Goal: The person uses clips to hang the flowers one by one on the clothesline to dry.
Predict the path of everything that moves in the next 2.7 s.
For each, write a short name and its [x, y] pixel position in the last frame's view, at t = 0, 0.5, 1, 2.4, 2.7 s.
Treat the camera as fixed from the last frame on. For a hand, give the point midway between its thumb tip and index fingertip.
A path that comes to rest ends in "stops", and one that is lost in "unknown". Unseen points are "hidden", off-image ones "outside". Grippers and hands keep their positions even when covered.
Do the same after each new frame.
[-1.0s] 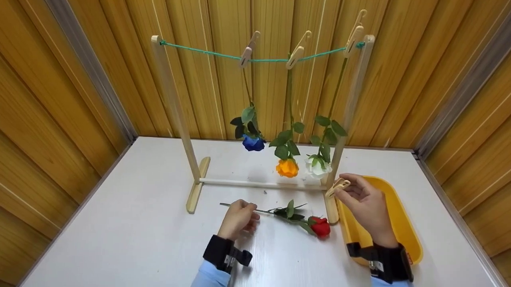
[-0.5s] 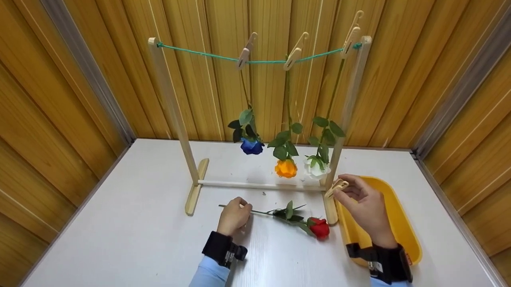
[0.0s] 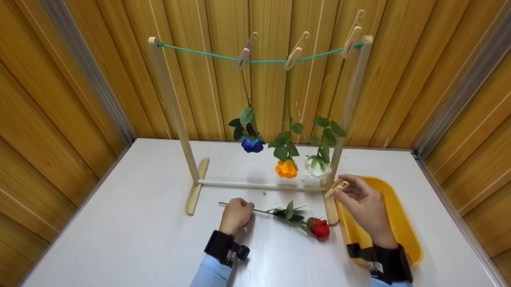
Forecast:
red artificial rose: [286, 216] [283, 208] [279, 201] [246, 186] [238, 183]
beige clothespin: [336, 187] [335, 188] [334, 188] [315, 183] [308, 174]
left hand: [255, 210] [254, 195] [249, 188] [230, 161] [229, 151]
right hand: [340, 187] [340, 187] [338, 188] [317, 183] [311, 173]

